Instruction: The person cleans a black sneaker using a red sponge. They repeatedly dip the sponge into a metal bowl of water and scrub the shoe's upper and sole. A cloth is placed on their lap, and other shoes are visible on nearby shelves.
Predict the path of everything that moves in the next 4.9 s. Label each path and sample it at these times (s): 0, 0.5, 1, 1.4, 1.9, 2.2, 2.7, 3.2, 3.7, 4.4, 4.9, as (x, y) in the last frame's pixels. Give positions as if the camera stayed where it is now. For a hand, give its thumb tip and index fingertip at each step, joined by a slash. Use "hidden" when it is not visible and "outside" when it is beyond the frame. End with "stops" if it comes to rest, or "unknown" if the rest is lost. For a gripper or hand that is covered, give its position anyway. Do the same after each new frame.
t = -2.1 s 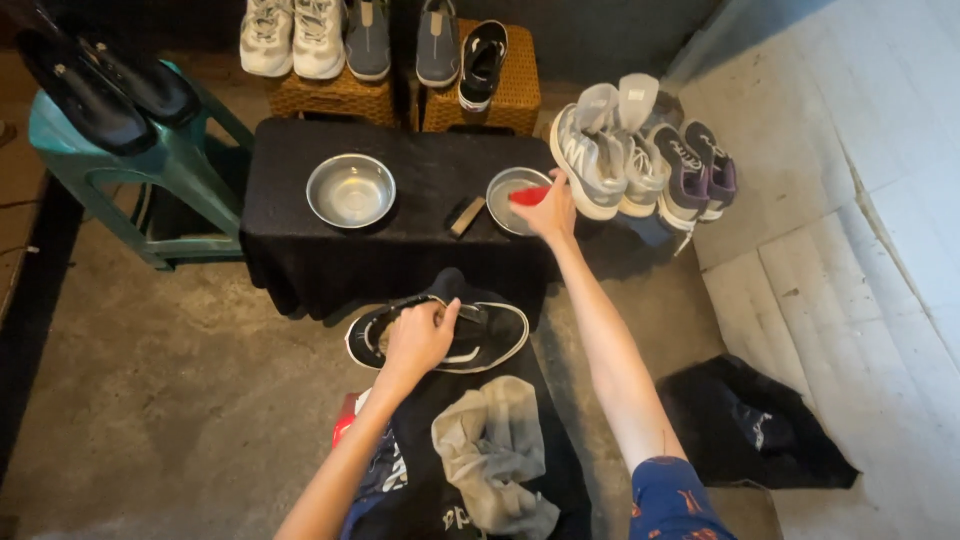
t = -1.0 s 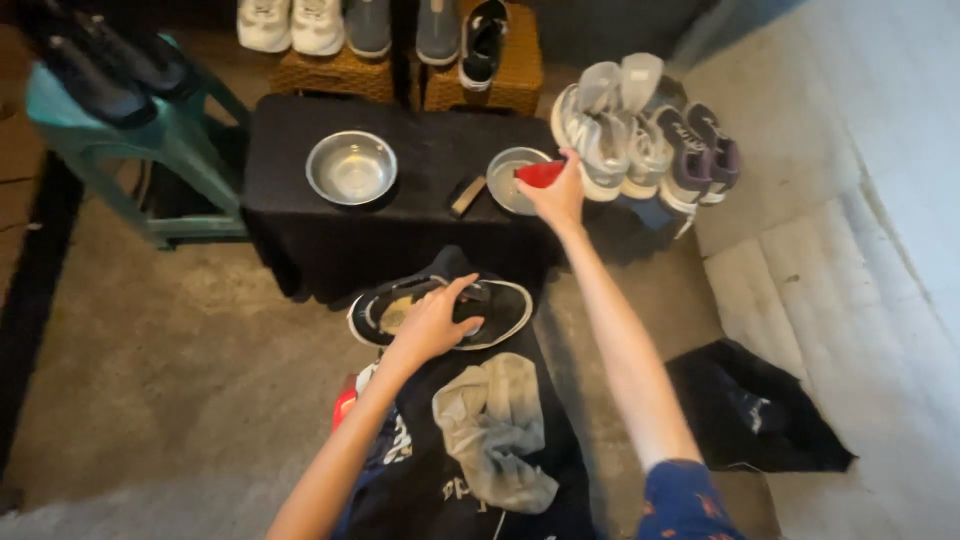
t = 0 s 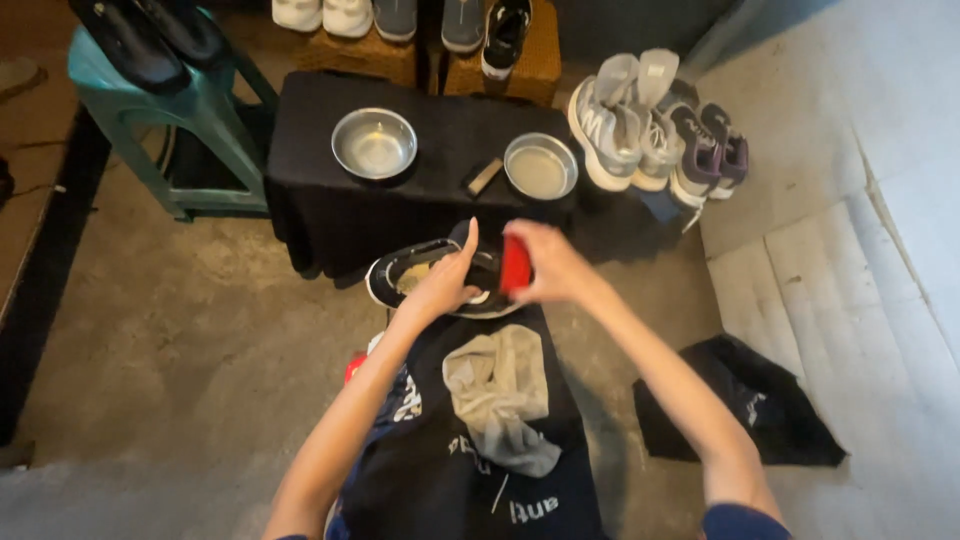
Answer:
red scrubbing sponge: (516, 266) (510, 281) (521, 262) (532, 250) (509, 285) (509, 291) (529, 276) (527, 267) (505, 281) (531, 237) (505, 234)
right hand: (516, 297)/(505, 227) (510, 316)/(504, 245) (516, 287)/(525, 236) (521, 280)/(542, 231) (507, 326)/(512, 267) (506, 331)/(512, 274) (522, 306)/(534, 255) (520, 299)/(532, 249) (494, 310)/(509, 256) (510, 248)/(540, 235) (486, 246)/(517, 233)

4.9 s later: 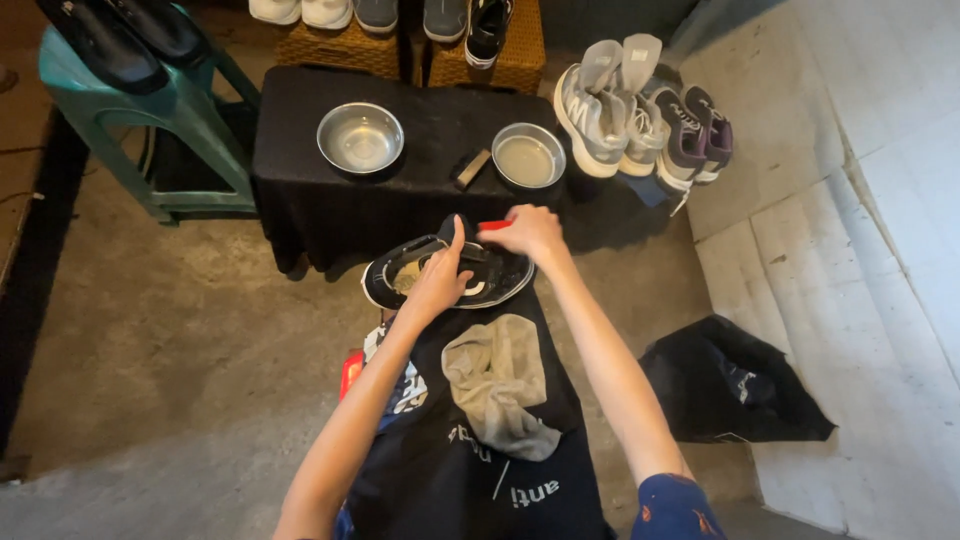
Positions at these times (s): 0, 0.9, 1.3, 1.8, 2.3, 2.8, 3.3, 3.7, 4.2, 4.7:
red scrubbing sponge: (497, 226) (519, 230) (502, 252) (491, 268) (513, 257) (528, 252) (509, 278) (526, 254) (515, 267) (500, 268)
right hand: (477, 239)/(508, 225) (499, 242)/(531, 227) (490, 277)/(508, 220) (489, 309)/(488, 231) (507, 293)/(512, 217) (525, 283)/(532, 207) (509, 308)/(506, 232) (522, 281)/(531, 212) (512, 300)/(518, 227) (495, 304)/(500, 231)

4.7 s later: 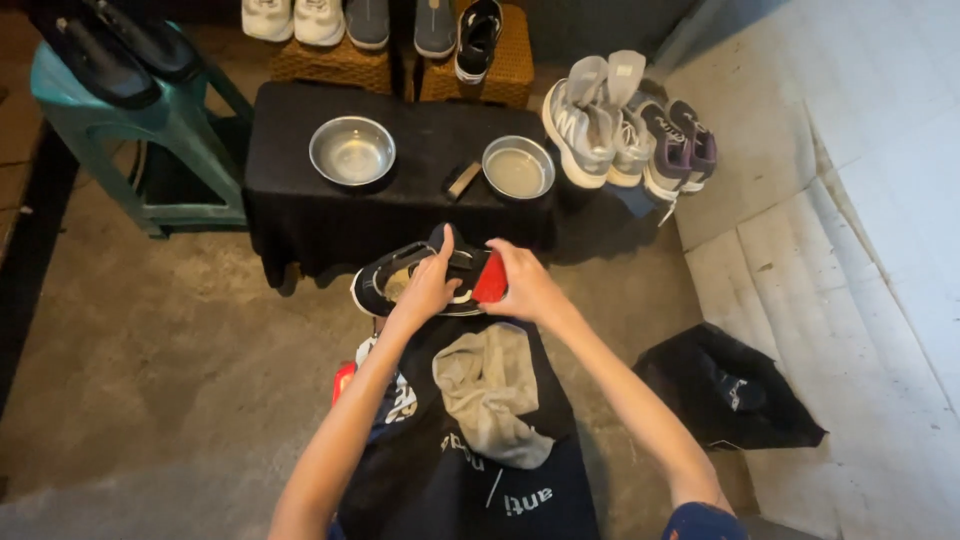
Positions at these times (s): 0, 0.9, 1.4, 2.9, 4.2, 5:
red scrubbing sponge: (490, 278) (493, 261) (485, 245) (476, 232) (489, 239) (492, 280)
right hand: (486, 313)/(490, 241) (478, 285)/(499, 234) (465, 260)/(496, 244) (456, 245)/(497, 230) (468, 253)/(506, 232) (492, 317)/(478, 250)

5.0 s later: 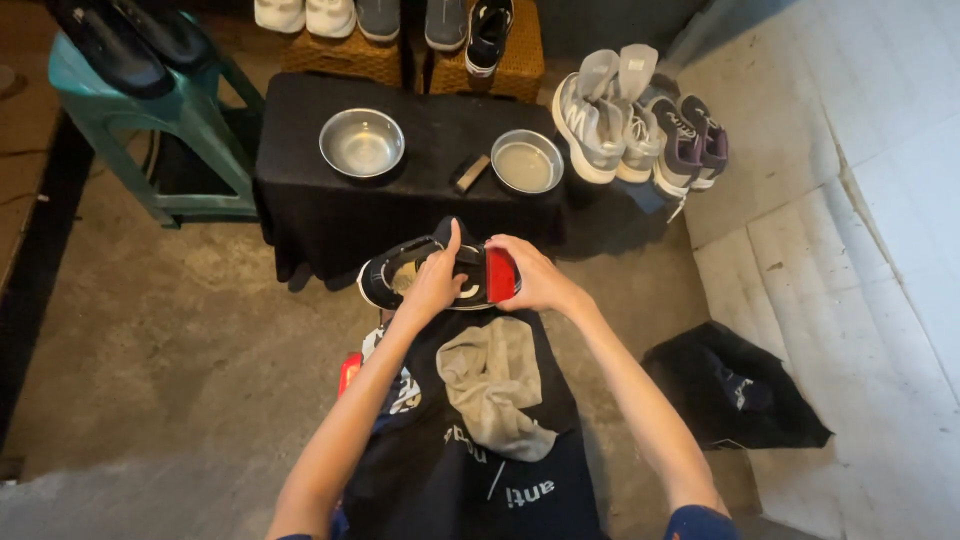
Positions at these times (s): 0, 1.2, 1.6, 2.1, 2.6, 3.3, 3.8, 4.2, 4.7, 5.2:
red scrubbing sponge: (501, 274) (499, 231) (501, 254) (511, 252) (525, 249) (500, 263) (498, 283) (525, 261) (517, 269) (505, 281)
right hand: (500, 311)/(488, 244) (504, 268)/(488, 206) (505, 292)/(493, 228) (506, 285)/(516, 226) (510, 274)/(538, 227) (490, 285)/(514, 242) (490, 312)/(506, 263) (519, 288)/(537, 242) (512, 294)/(525, 247) (501, 311)/(513, 258)

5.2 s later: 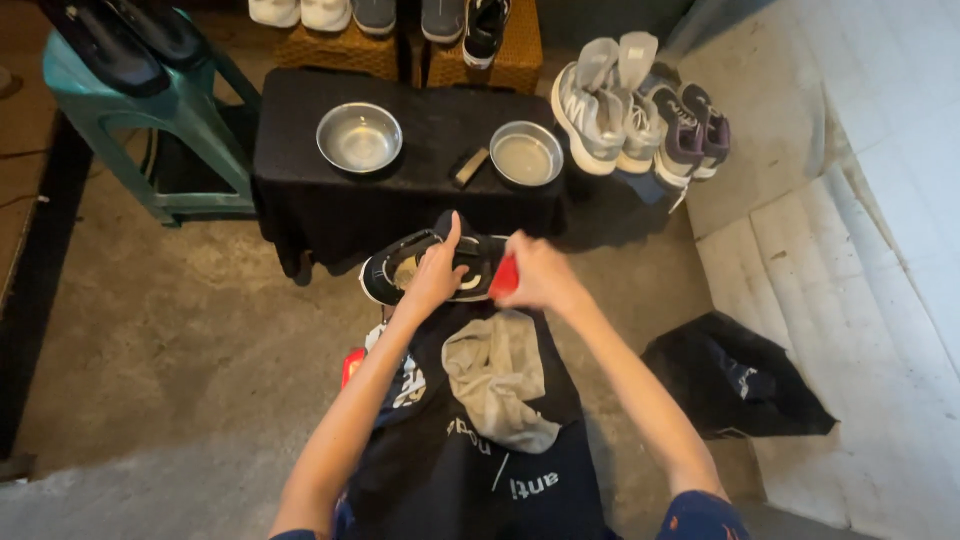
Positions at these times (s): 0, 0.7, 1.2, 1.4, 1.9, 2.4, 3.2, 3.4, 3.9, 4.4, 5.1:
red scrubbing sponge: (506, 276) (516, 251) (523, 245) (504, 254) (499, 260) (501, 246) (483, 225) (487, 221) (485, 219) (478, 225) (509, 233)
right hand: (502, 306)/(512, 253) (500, 269)/(530, 231) (502, 260)/(540, 224) (488, 277)/(518, 234) (483, 284)/(509, 239) (478, 260)/(515, 228) (462, 234)/(506, 211) (469, 229)/(520, 196) (470, 227)/(520, 197) (461, 237)/(500, 210) (497, 267)/(511, 214)

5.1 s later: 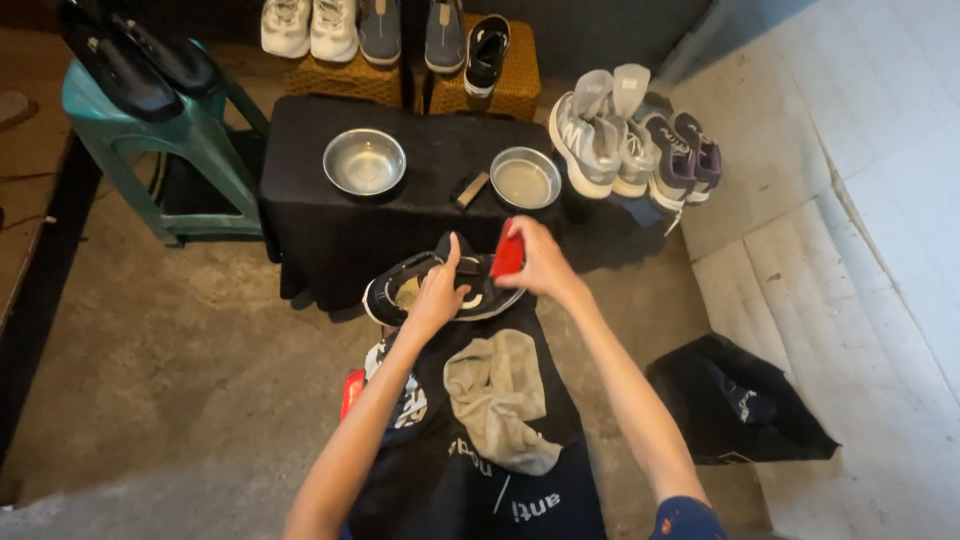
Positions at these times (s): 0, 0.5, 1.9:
red scrubbing sponge: (509, 252) (498, 271) (518, 272)
right hand: (497, 285)/(511, 234) (495, 311)/(498, 258) (510, 300)/(528, 254)

